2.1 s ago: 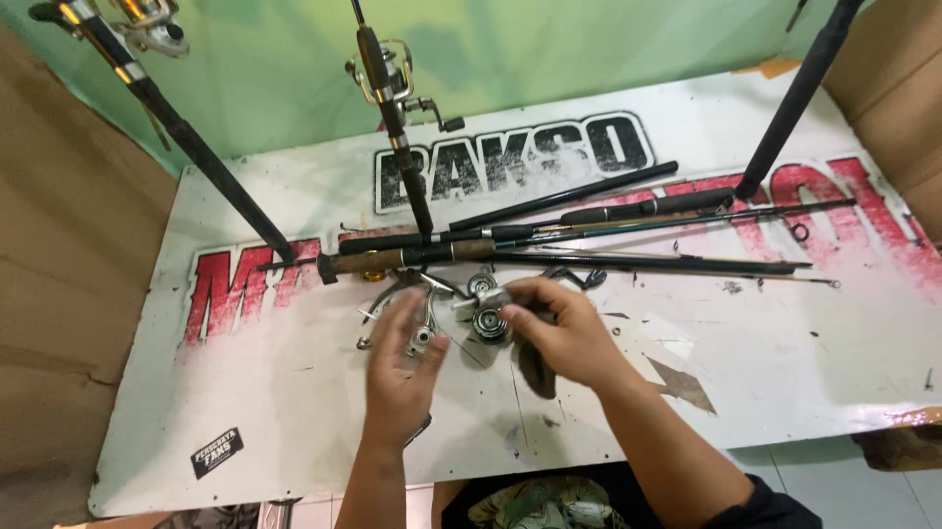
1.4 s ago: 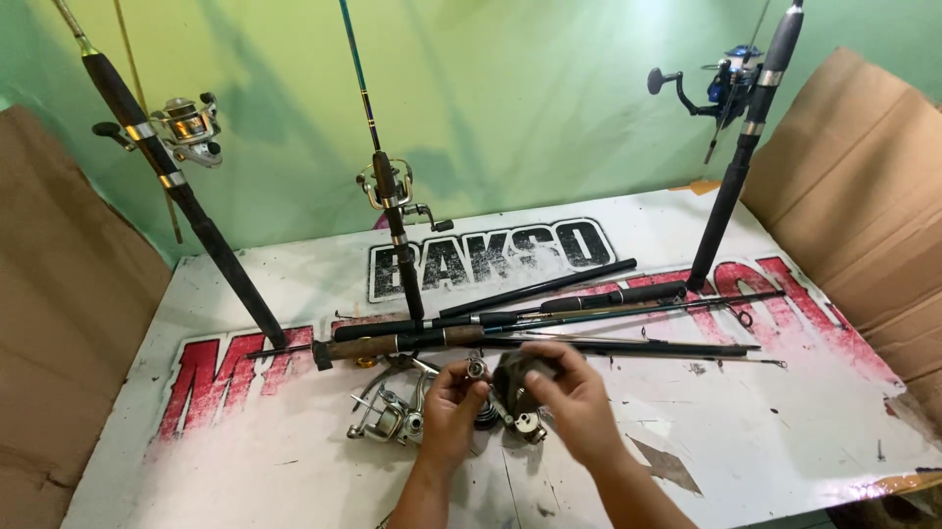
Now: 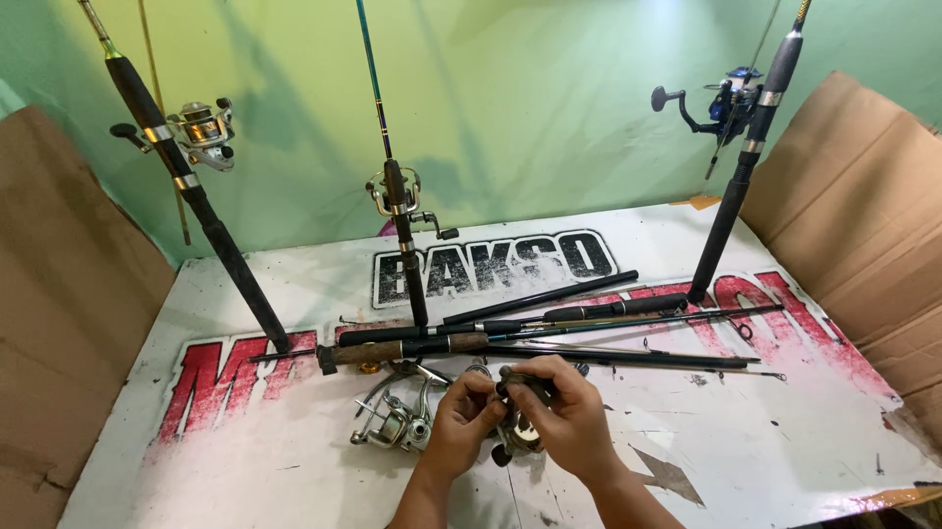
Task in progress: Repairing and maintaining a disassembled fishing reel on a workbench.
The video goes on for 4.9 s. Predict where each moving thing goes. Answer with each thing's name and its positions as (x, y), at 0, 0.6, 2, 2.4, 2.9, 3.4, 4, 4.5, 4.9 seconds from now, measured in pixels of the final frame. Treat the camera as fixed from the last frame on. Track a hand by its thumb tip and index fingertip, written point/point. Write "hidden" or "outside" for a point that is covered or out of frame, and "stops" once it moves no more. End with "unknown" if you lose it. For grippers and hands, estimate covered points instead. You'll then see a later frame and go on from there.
silver fishing reel body: (483, 381) (492, 392) (494, 403) (495, 405) (491, 405) (498, 390) (501, 385) (502, 383) (505, 378)
dark dirty cleaning rag: (527, 389) (522, 401) (535, 413) (525, 416) (521, 418) (533, 396) (532, 374) (527, 373) (531, 380)
right hand: (514, 394)/(512, 373) (511, 399)/(511, 383) (526, 404)/(521, 389) (515, 404)/(510, 395) (506, 407)/(497, 391) (526, 394)/(523, 375) (520, 386)/(509, 376) (521, 390)/(512, 372) (513, 393)/(507, 381)

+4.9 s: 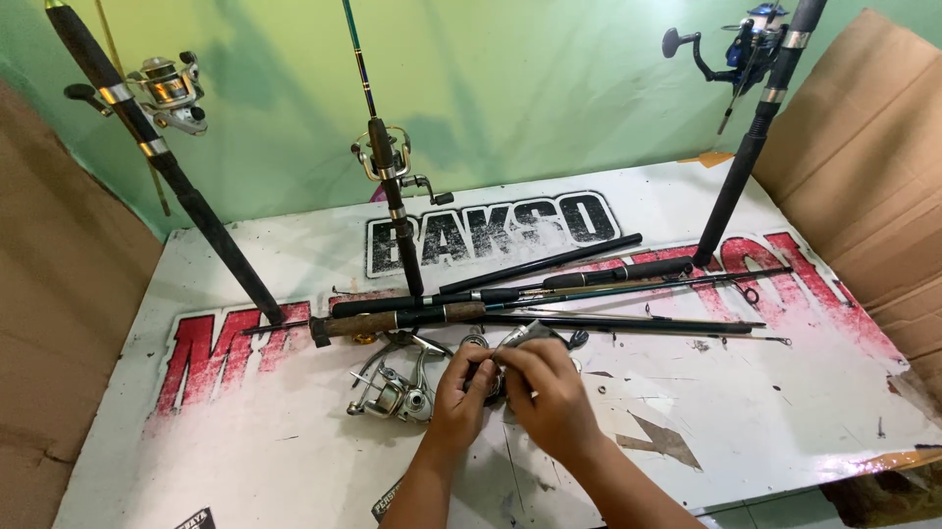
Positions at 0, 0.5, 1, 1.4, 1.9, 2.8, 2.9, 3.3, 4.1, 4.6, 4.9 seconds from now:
dark dirty cleaning rag: (527, 353) (525, 373) (529, 373) (529, 377) (527, 378) stops

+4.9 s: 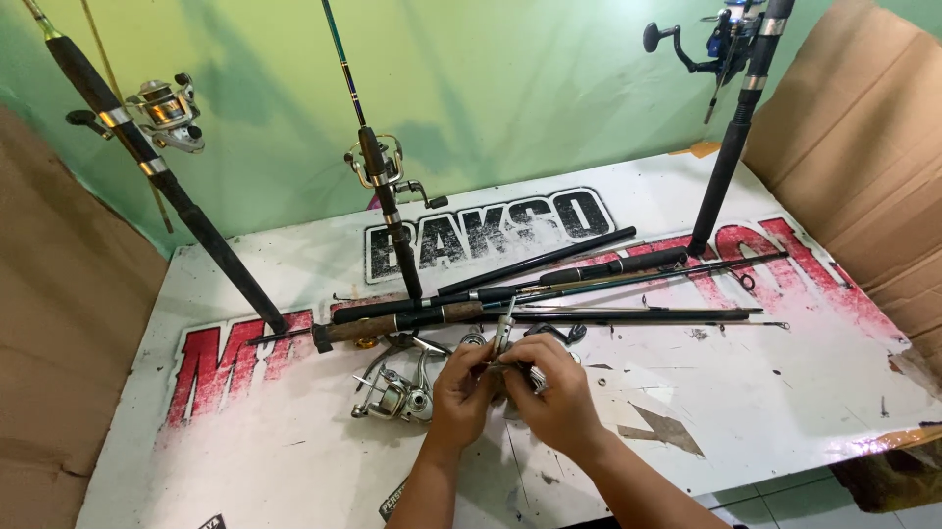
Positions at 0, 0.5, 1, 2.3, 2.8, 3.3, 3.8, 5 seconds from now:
silver fishing reel body: (500, 339) (500, 344) (505, 345) (487, 352) (486, 355) (480, 356) stops
right hand: (507, 373)/(503, 361) (509, 361)/(507, 352) (521, 362)/(519, 344) (503, 380)/(498, 366) (505, 376)/(498, 361) (513, 361)/(506, 353) stops

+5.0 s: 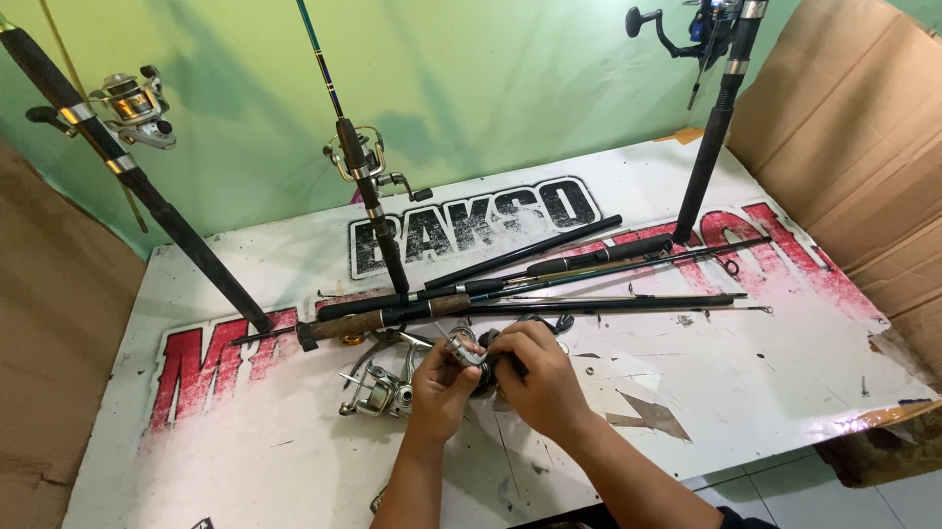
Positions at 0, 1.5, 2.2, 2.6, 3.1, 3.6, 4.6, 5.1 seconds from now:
silver fishing reel body: (467, 353) (468, 351) (464, 349) (470, 352) (470, 352) (478, 357) (489, 370) (486, 363)
left hand: (479, 370)/(474, 351) (479, 366)/(473, 348) (480, 365)/(475, 344) (485, 371)/(478, 349) (486, 371)/(480, 348) (493, 376)/(492, 356) (504, 386)/(515, 367) (487, 376)/(504, 366)
right hand: (499, 360)/(493, 351) (504, 360)/(495, 337) (491, 367)/(484, 353) (499, 364)/(493, 351) (498, 371)/(491, 361) (506, 365)/(496, 357) (508, 351)/(506, 332) (500, 357)/(496, 339)

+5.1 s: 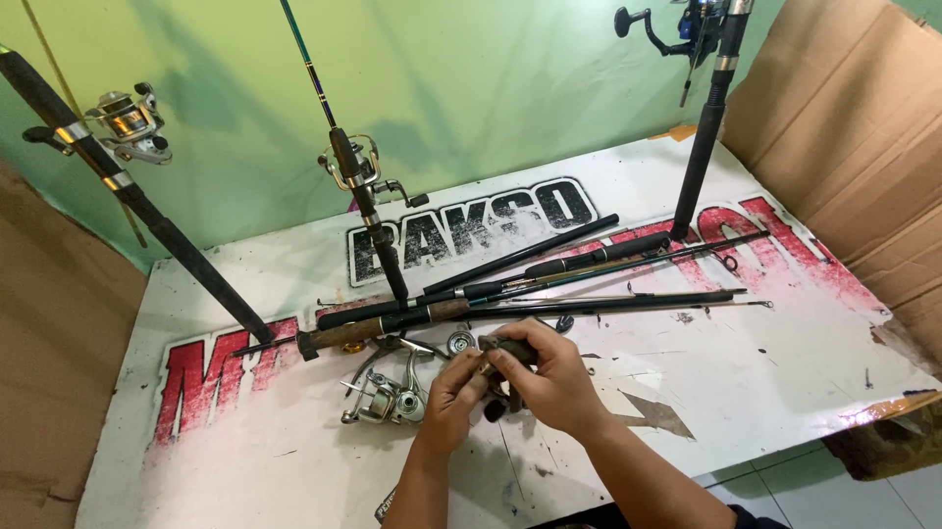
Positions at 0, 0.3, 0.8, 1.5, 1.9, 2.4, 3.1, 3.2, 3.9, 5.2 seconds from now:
left hand: (484, 379)/(500, 368) (475, 371)/(490, 363) (474, 372)/(490, 366) (477, 373)/(489, 367) (475, 371)/(486, 365) (474, 371)/(483, 363) (474, 371)/(482, 362) (475, 371)/(484, 362) (474, 372)/(485, 365) (470, 376)/(487, 354)
right hand: (494, 359)/(490, 342) (494, 362)/(489, 343) (497, 361)/(494, 342) (498, 363)/(497, 343) (497, 363)/(497, 340) (496, 360)/(498, 343) (494, 365)/(494, 349) (496, 361)/(498, 342) (493, 367)/(492, 351) (509, 342)/(510, 321)

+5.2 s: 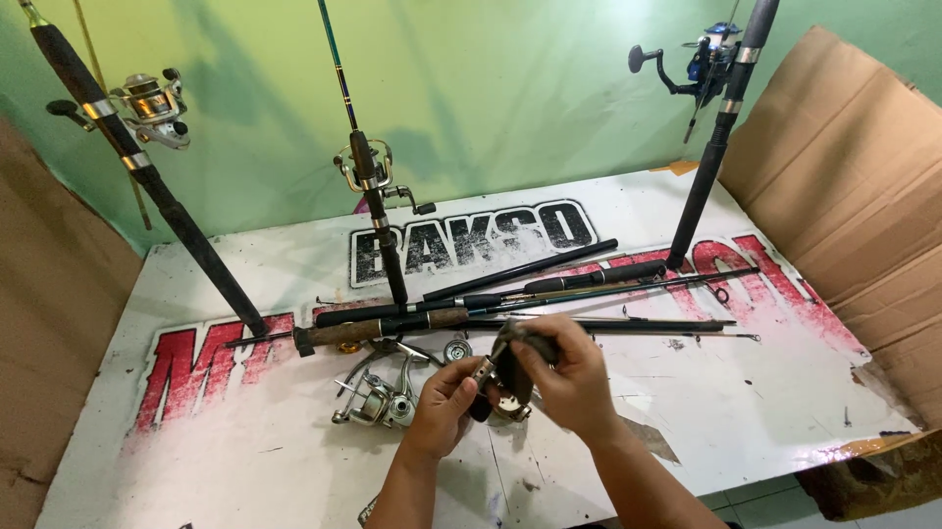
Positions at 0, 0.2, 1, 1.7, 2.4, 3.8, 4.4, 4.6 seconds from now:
silver fishing reel body: (486, 372) (481, 366) (476, 368) (472, 367) (469, 365) (464, 356) (445, 347) (445, 347)
dark dirty cleaning rag: (523, 354) (516, 361) (504, 375) (504, 376) (496, 388) (486, 364) (478, 351) (480, 350)
left hand: (471, 382)/(488, 361) (473, 384)/(480, 355) (481, 392)/(477, 359) (474, 388)/(465, 360) (469, 384)/(466, 357) (467, 375)/(460, 349) (445, 362)/(447, 339) (446, 363)/(449, 342)
right hand: (517, 350)/(520, 329) (500, 361)/(495, 350) (489, 372)/(487, 362) (489, 376)/(487, 360) (485, 394)/(478, 377) (478, 372)/(471, 356) (461, 352)/(458, 336) (464, 351)/(462, 336)

